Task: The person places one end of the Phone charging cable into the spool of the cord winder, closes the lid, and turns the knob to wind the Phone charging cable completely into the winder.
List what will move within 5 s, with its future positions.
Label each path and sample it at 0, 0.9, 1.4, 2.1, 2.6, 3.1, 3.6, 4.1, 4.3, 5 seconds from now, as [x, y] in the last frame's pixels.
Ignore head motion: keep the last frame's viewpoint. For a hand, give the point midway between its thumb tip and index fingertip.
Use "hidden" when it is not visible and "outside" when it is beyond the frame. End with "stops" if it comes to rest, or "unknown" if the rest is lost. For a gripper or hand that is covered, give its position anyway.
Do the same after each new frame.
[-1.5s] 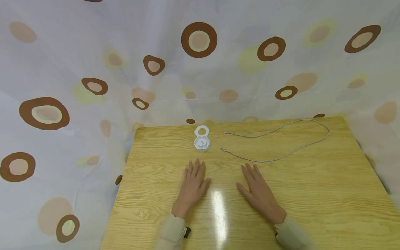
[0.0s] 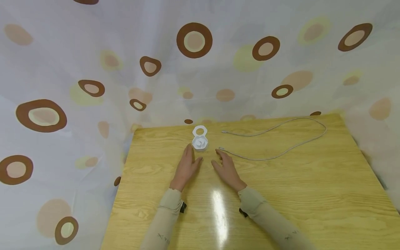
white hexagonal cord winder: [200, 142] [200, 142] [201, 142] [201, 143] [201, 148] [203, 154] [204, 162] [206, 168] [207, 170] [209, 174]
left hand: [200, 149] [204, 142] [204, 141] [205, 143] [205, 149] [205, 155] [207, 161] [209, 167] [209, 169] [211, 173]
right hand: [218, 153] [213, 149] [211, 146] [211, 149] [213, 152] [214, 155] [212, 162] [213, 170] [214, 172] [216, 177]

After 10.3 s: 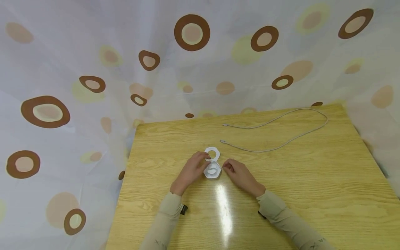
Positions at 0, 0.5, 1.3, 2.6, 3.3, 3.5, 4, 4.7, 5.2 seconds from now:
left hand: [214, 160] [215, 153] [219, 151] [224, 147] [229, 146] [230, 146] [228, 147] [225, 145] [223, 148]
right hand: [227, 166] [232, 161] [243, 151] [247, 151] [247, 151] [247, 151] [247, 151] [241, 152] [238, 152]

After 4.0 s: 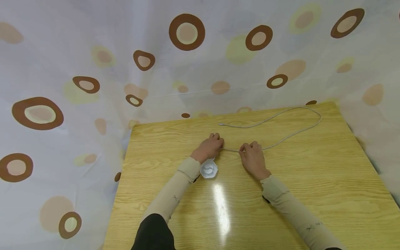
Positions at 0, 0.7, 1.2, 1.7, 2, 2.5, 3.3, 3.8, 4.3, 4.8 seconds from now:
gray phone charging cable: [321, 119] [317, 121] [315, 123] [312, 124] [311, 125] [309, 127] stops
left hand: [225, 146] [222, 144] [220, 147] [214, 152] [210, 155] [207, 161] [207, 163] [207, 164] [206, 166] [205, 168]
right hand: [243, 151] [238, 151] [235, 152] [229, 157] [228, 161] [223, 166] stops

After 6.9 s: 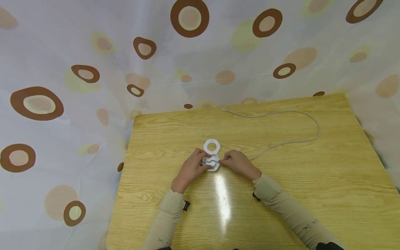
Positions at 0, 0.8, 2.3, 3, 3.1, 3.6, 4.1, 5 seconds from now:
left hand: [216, 161] [215, 159] [210, 156] [209, 157] [209, 156] [207, 150] [208, 147] [208, 144]
right hand: [226, 162] [226, 162] [224, 160] [224, 157] [224, 157] [228, 148] [227, 146] [225, 141]

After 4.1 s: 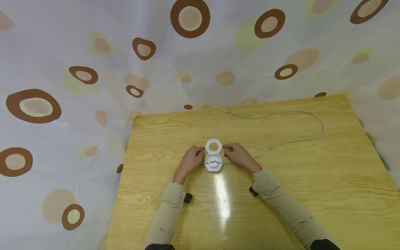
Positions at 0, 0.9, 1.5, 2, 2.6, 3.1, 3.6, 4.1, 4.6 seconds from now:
left hand: [209, 148] [208, 146] [207, 148] [209, 153] [210, 155] stops
right hand: [227, 147] [226, 143] [224, 146] [225, 150] [224, 152] [224, 153] [224, 154] [224, 155] [219, 151]

